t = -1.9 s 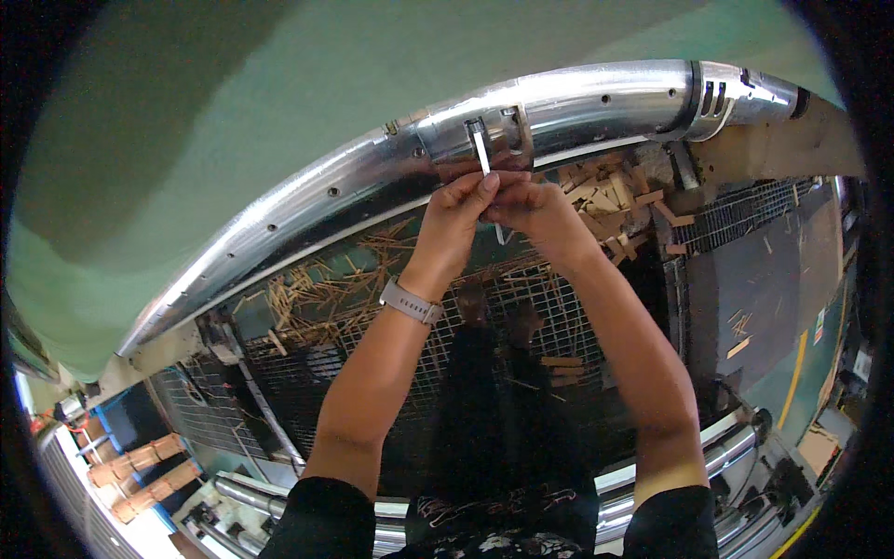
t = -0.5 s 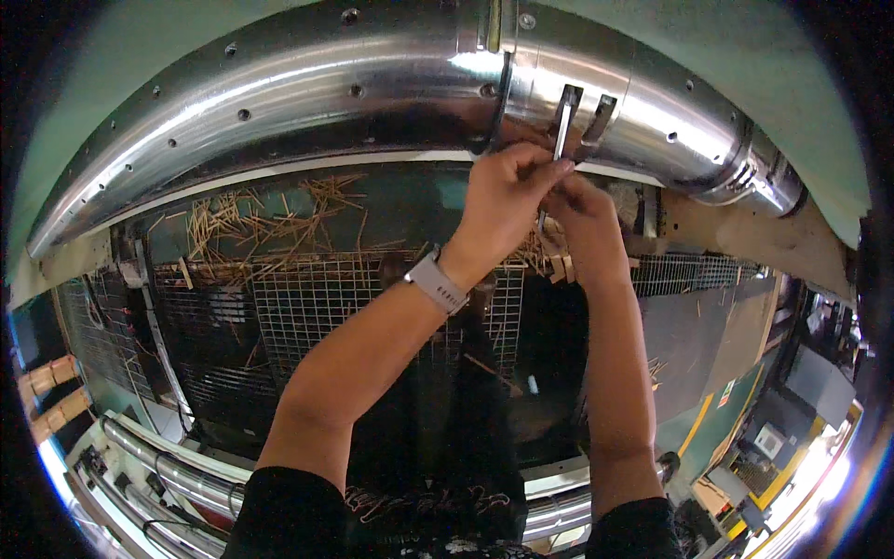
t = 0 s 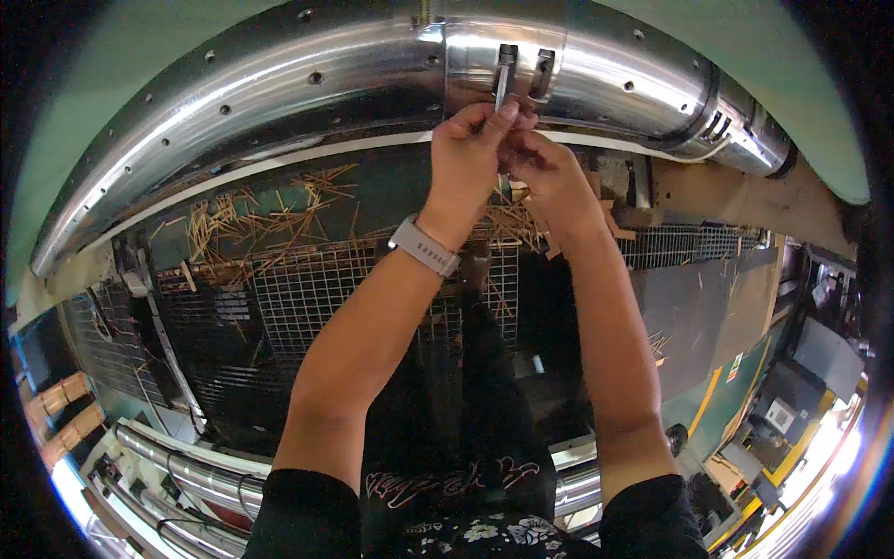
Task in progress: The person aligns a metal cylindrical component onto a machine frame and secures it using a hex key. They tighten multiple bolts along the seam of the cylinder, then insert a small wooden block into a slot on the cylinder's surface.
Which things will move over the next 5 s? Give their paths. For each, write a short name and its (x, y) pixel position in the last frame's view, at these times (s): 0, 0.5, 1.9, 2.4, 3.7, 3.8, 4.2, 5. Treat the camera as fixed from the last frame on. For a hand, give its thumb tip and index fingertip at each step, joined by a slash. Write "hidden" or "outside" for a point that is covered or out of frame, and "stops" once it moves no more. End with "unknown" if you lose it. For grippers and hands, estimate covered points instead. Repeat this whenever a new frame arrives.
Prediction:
silver hex key: (500, 119) (496, 130) (492, 130) (516, 164) (498, 247) (486, 251) (513, 191) (522, 117)
dark socket head bolt: (508, 56) (503, 59) (506, 61) (504, 65) (319, 155) hidden hidden hidden
left hand: (512, 107)/(520, 118) (512, 114)/(520, 119) (502, 109)/(521, 117) (508, 122)/(498, 107) (329, 151)/(326, 147) (318, 135)/(315, 131) (444, 201)/(447, 198) (539, 118)/(530, 125)
right hand: (501, 158)/(498, 148) (490, 160)/(490, 154) (483, 162)/(481, 160) (497, 193)/(492, 191) (489, 270)/(484, 268) (478, 272)/(473, 271) (502, 213)/(495, 220) (515, 157)/(503, 145)

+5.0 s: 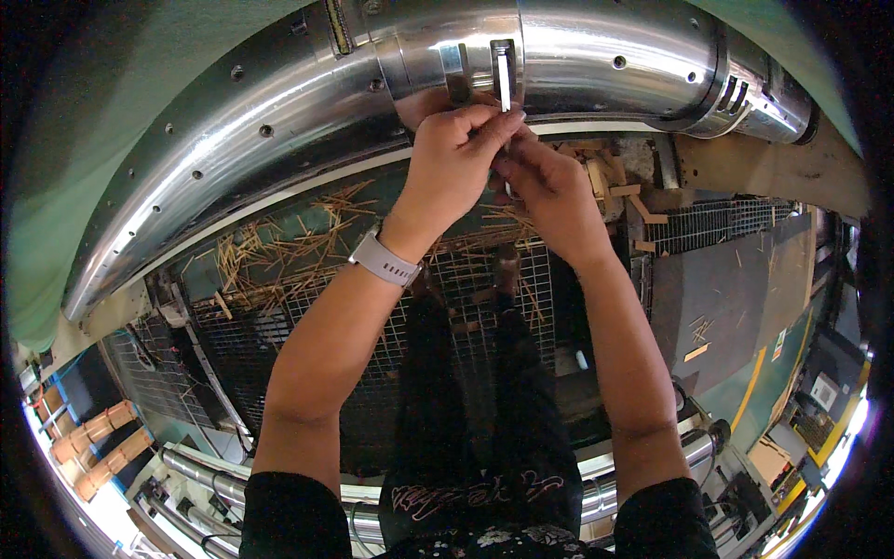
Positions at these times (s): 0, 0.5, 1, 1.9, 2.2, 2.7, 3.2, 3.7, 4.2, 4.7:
silver hex key: (506, 119) (511, 125) (507, 137) (508, 127) (510, 128) (509, 131) (507, 135) (514, 136) (505, 131) (511, 147)
right hand: (506, 165)/(493, 153) (500, 188)/(494, 193) (541, 208)/(503, 195) (501, 182)/(494, 174) (504, 185)/(501, 179) (504, 175)/(501, 175) (504, 173)/(495, 167) (508, 171)/(502, 162) (499, 183)/(491, 176) (506, 182)/(513, 188)

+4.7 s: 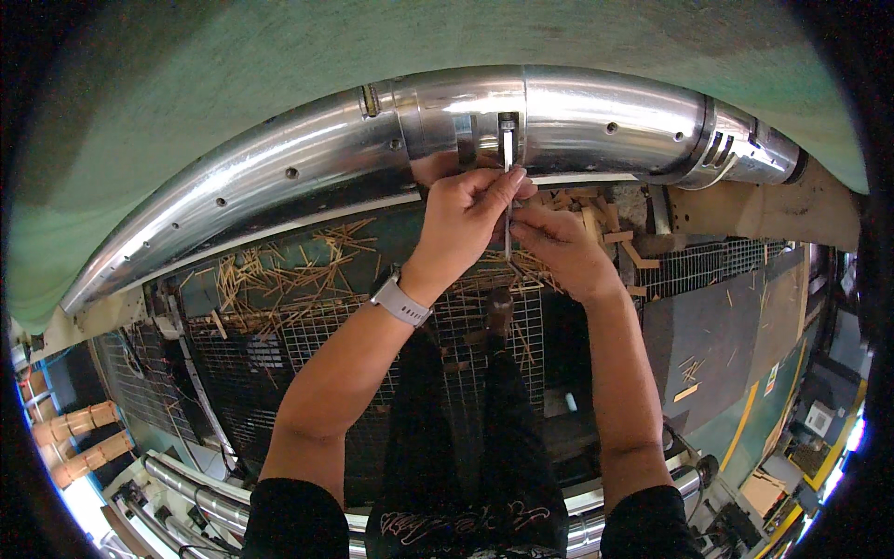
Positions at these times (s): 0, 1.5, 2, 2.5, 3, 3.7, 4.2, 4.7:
silver hex key: (508, 201) (511, 198) (511, 205) (509, 210) (512, 219) (609, 199) (503, 246) (522, 202)
dark socket head bolt: (508, 124) (507, 128) (506, 129) (505, 134) (507, 136) (509, 155) (509, 162) hidden
left hand: (521, 178)/(523, 189) (521, 181)/(521, 185) (522, 182)/(522, 183) (523, 187)/(519, 183) (522, 189)/(521, 185) (514, 186)/(515, 196) (507, 188)/(518, 195) (319, 226)/(333, 230)
right hand: (502, 233)/(508, 238) (504, 227)/(498, 225) (504, 226)/(498, 222) (498, 229)/(511, 230) (500, 242)/(520, 240) (577, 215)/(574, 231) (511, 189)/(490, 198) (520, 184)/(492, 199)

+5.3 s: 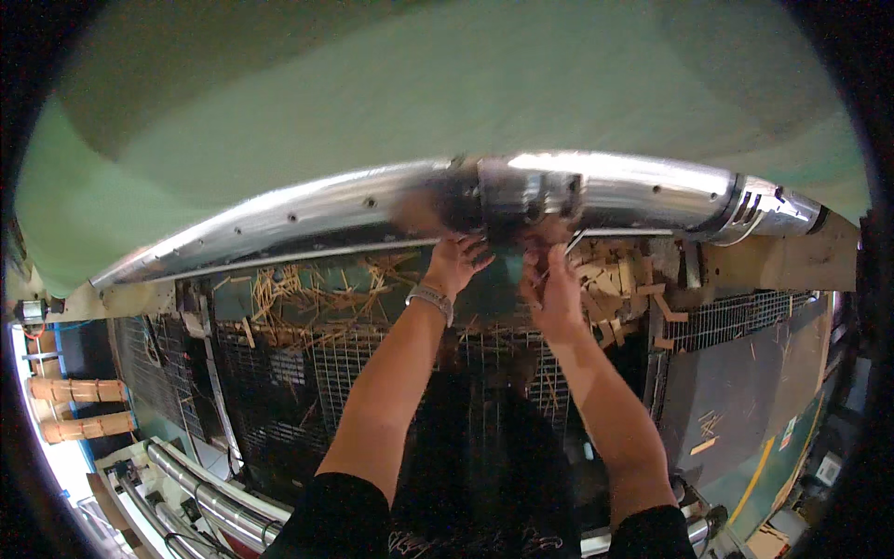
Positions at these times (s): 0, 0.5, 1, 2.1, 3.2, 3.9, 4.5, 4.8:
silver hex key: (568, 250) (555, 256) (555, 255) (579, 204) hidden hidden hidden hidden
narrow steel half ring with blade block: (479, 203) hidden hidden (470, 236) (475, 218) (473, 238) (462, 260) (454, 270)
left hand: (456, 225)/(474, 224) (483, 231)/(470, 211) (440, 208)/(464, 191) (463, 190)/(484, 173) (457, 207)/(469, 197) (450, 210)/(471, 202) (447, 214)/(472, 210) (454, 215)/(477, 208)
right hand: (557, 241)/(537, 250) (537, 247)/(526, 261) (535, 246)/(523, 254) (564, 195)/(564, 181) (540, 178)/(515, 162) (549, 193)/(514, 176) (553, 210)/(534, 195) (563, 215)/(528, 210)

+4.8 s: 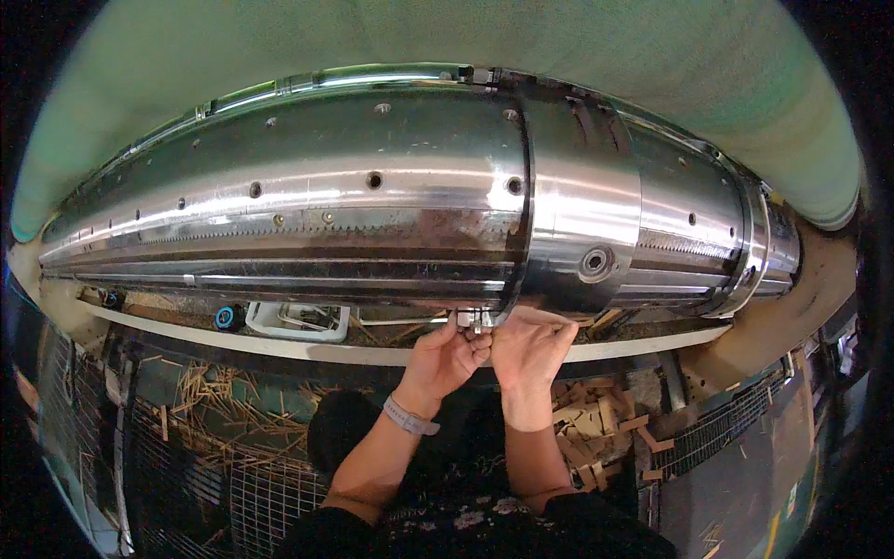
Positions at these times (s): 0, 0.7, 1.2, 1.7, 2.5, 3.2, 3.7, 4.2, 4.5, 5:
silver hex key: hidden (549, 324) (543, 326) (531, 325) stops
wide slotted steel half collar: (583, 210) (583, 210) (583, 210) (583, 210) (583, 210) (583, 210) (583, 210) (595, 227) (602, 231) (604, 289)
narrow steel half ring with blade block: (496, 314) (501, 315) (500, 315) (490, 308) (487, 308) (489, 308) (496, 311) (510, 296) (517, 298) (521, 299)
left hand: (452, 313)/(478, 310) (453, 319)/(481, 310) (442, 315)/(462, 296) (444, 310)/(457, 285) (446, 310)/(454, 285) (446, 313)/(454, 288) (439, 315)/(473, 294) (456, 305)/(460, 284) stops
right hand: (575, 317)/(540, 308) (582, 309)/(566, 319) (579, 310)/(569, 317) (577, 306)/(565, 321) (577, 313)/(542, 305) (576, 316)/(546, 305) (577, 348)/(565, 342) (526, 257)/(647, 203) (539, 259)/(646, 204) (562, 300)/(676, 242)

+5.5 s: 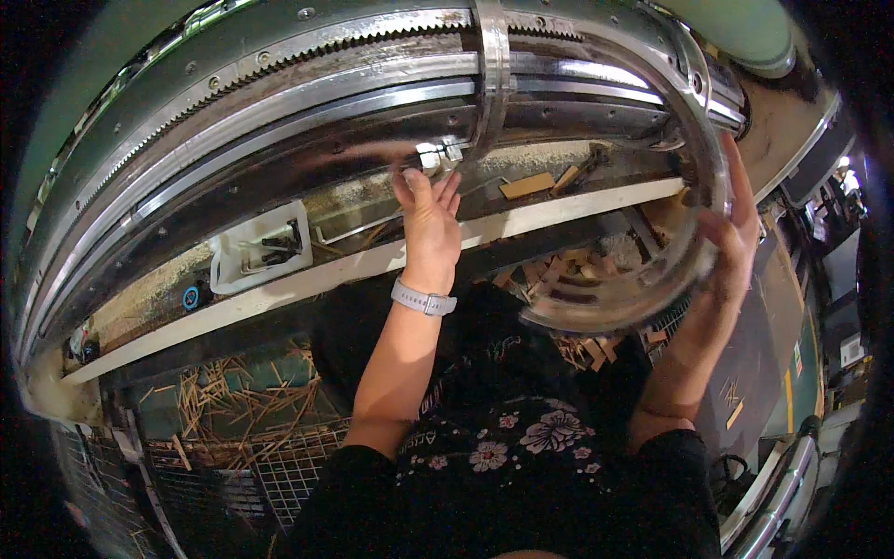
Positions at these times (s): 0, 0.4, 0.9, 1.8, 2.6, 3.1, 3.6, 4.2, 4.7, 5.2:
wide slotted steel half collar: (701, 210) (723, 289) (588, 270) (533, 262) (533, 262) hidden hidden hidden hidden hidden
narrow steel half ring with blade block: (472, 144) (455, 152) (421, 176) (442, 288) (422, 392) (419, 365) (423, 323) (408, 312) (390, 300) (390, 300)
thin brown cardboard strip: hidden hidden hidden hidden (392, 220) (392, 220) (392, 220) (392, 220) (392, 227) (459, 209)
left hand: (405, 174)/(403, 167) (393, 181)/(443, 152) (379, 187)/(439, 161) (362, 289)/(418, 252) (378, 377)/(392, 363) (398, 344)/(388, 345) (413, 294)/(392, 290) (410, 299)/(399, 274) (395, 267)/(386, 237) (397, 257)/(383, 245)
right hand: (706, 211)/(723, 137) (733, 322)/(751, 255) (588, 305)/(600, 262) (505, 278)/(511, 257) (502, 233)/(505, 207) (498, 232)/(504, 212) (493, 235)/(506, 211) (485, 223)/(491, 212) (410, 204)/(403, 199) (504, 212)/(499, 203)

